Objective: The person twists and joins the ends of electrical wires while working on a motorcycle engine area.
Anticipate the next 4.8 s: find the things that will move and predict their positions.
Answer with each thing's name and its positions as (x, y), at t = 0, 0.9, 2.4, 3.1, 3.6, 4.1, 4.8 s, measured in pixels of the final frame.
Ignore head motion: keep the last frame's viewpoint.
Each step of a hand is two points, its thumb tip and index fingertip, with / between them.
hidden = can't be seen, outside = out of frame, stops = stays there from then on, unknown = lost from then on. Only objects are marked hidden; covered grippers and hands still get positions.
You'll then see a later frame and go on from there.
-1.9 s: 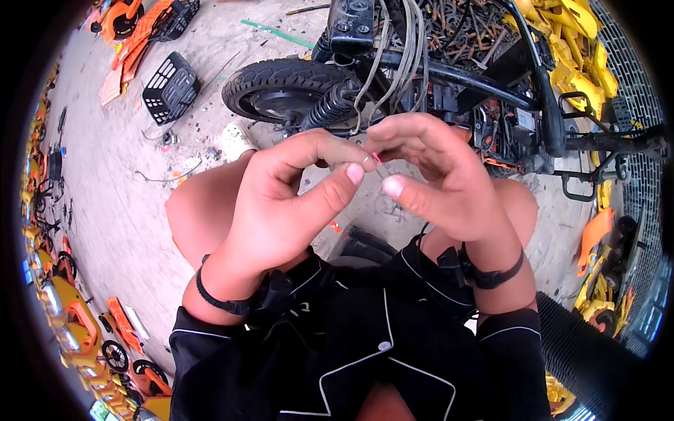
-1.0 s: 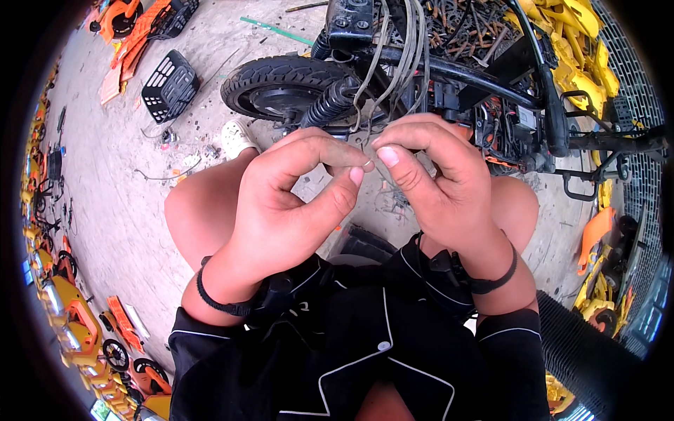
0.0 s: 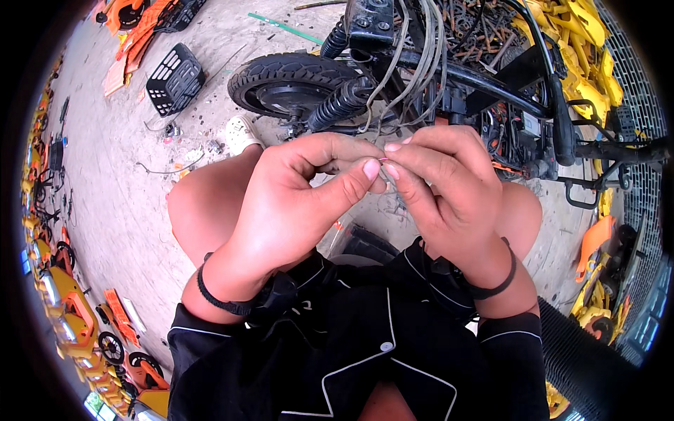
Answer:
thin red insulated wire: (382, 160) (385, 165) (378, 157) (388, 153) (396, 142) (398, 149) (380, 160)
left hand: (379, 171)/(387, 158) (361, 176)/(364, 171) (367, 157)/(366, 150) (374, 163)/(379, 149) (377, 168)/(384, 143) (380, 168)/(383, 152) (377, 174)/(386, 159)
right hand: (390, 169)/(391, 149) (395, 174)/(401, 167) (388, 175)/(399, 149) (393, 162)/(402, 144) (391, 160)/(393, 132) (403, 155)/(400, 141) (387, 172)/(389, 155)

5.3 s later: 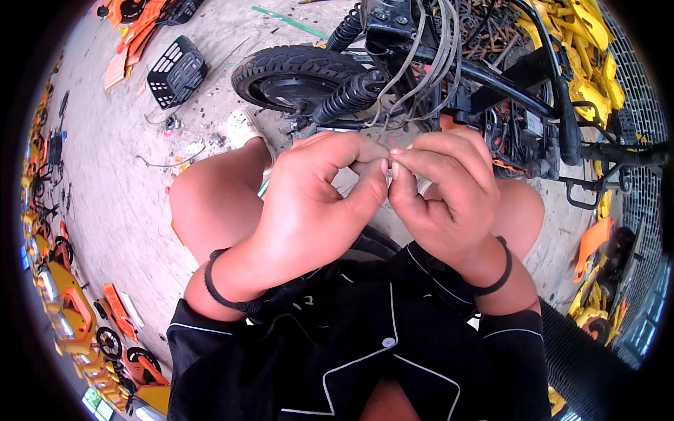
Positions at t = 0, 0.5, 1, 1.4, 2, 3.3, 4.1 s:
thin red insulated wire: (390, 156) (404, 170) (398, 145) (404, 152) (408, 158) (411, 164) (401, 145)
left hand: (377, 168)/(380, 165) (384, 176)/(387, 172) (392, 162)/(402, 154) (393, 171)/(398, 158) (390, 181)/(399, 171) (401, 183)/(408, 171) (388, 173)/(396, 162)
right hand: (396, 165)/(400, 155) (447, 129)/(454, 121) (412, 185)/(422, 162) (407, 163)/(405, 132) (416, 156)/(420, 147) (417, 157)/(419, 143) (415, 166)/(414, 144)

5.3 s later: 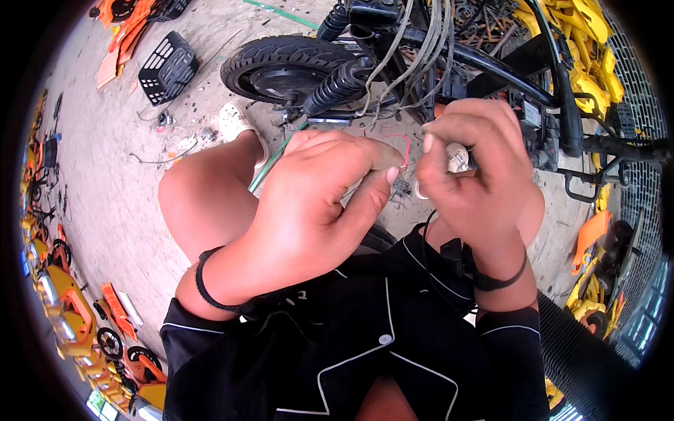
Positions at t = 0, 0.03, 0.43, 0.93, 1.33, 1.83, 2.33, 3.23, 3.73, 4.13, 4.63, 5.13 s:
thin red insulated wire: (406, 151) (404, 148) (396, 147) (395, 153) (390, 150) (390, 154) (392, 135) (395, 150) (395, 151) (398, 151) (394, 144) (400, 153)
left hand: (385, 173)/(389, 167) (387, 174)/(389, 169) (381, 164)/(385, 161) (369, 164)/(375, 159) (373, 170)/(377, 151) (377, 169)/(380, 160) (385, 155)/(390, 144) (369, 163)/(383, 148) (370, 166)/(381, 150) (373, 168)/(384, 156) (373, 159)/(380, 146) (373, 166)/(386, 152)
right hand: (424, 145)/(429, 131) (428, 144)/(433, 127) (403, 155)/(402, 123) (405, 161)/(411, 150) (405, 159)/(405, 154) (404, 162)/(400, 149) (410, 149)/(413, 132) (403, 157)/(406, 146) (400, 158)/(407, 153) (401, 158)/(406, 148) (399, 153)/(403, 140) (405, 158)/(413, 154)

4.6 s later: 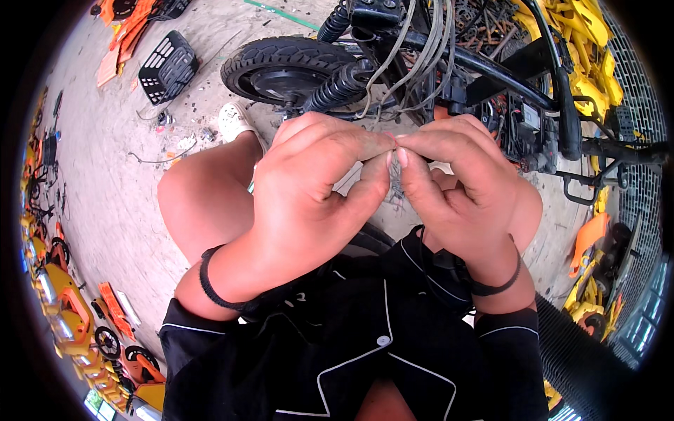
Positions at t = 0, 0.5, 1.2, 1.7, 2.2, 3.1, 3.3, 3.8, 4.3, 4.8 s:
left hand: (374, 161)/(381, 149) (373, 168)/(387, 155) (374, 177)/(388, 164) (377, 174)/(384, 159) (386, 175)/(392, 166) (385, 169)/(394, 161) (381, 163)/(387, 151) (372, 166)/(383, 155) (372, 173)/(384, 164) (376, 174)/(383, 168)
right hand: (400, 155)/(404, 143) (406, 161)/(414, 157) (411, 155)/(418, 152) (434, 145)/(439, 144) (412, 164)/(403, 145) (410, 155)/(413, 138) (410, 160)/(412, 141) (405, 164)/(407, 146) (403, 167)/(406, 160) (407, 163)/(410, 153)

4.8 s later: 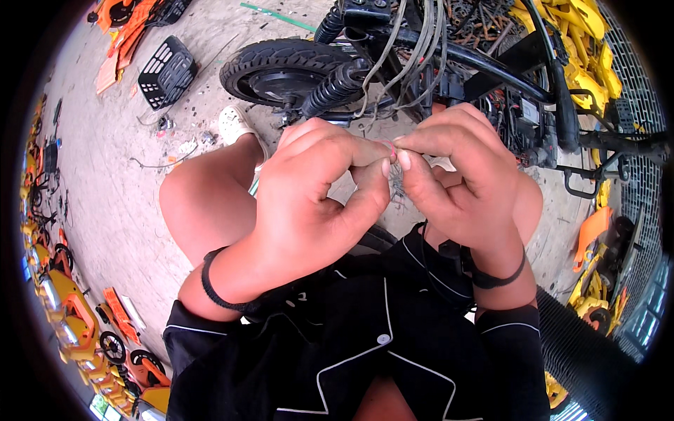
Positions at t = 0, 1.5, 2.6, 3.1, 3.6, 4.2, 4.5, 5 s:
left hand: (373, 171)/(380, 164) (378, 181)/(391, 173) (379, 168)/(391, 155) (374, 163)/(393, 145) (375, 162)/(385, 144) (390, 172)/(393, 170) (385, 171)/(394, 165) (381, 172)/(384, 169)
right hand: (404, 159)/(406, 149) (404, 168)/(415, 162) (409, 160)/(405, 148) (410, 154)/(403, 142) (407, 160)/(406, 149) (407, 161)/(407, 145) (410, 167)/(409, 145) (405, 169)/(399, 144)

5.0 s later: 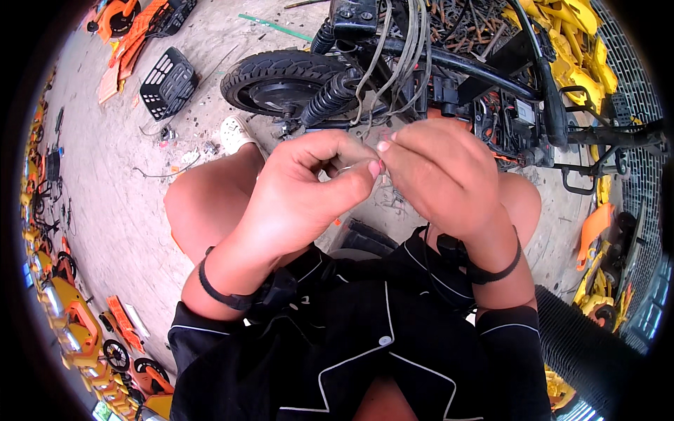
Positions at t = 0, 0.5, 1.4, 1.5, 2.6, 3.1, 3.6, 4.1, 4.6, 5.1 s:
thin red insulated wire: (379, 160) (377, 138) (394, 160) (394, 160) (390, 159) (402, 134) (401, 126) (380, 150) (386, 152) (381, 139)
left hand: (374, 175)/(377, 172) (370, 165)/(372, 157) (377, 181)/(373, 178) (376, 183)/(374, 179) (370, 179)/(376, 170) (363, 155)/(363, 148) (328, 134)/(328, 115) (365, 163)/(369, 150) (374, 169)/(381, 162) (375, 156)/(380, 147)
right hand: (398, 172)/(390, 148) (397, 166)/(388, 143) (393, 160)/(404, 154) (394, 159)/(406, 155) (414, 170)/(409, 141) (430, 129)/(430, 123) (428, 124)/(425, 116) (402, 152)/(390, 139) (398, 149)/(395, 137) (399, 144)/(395, 126)

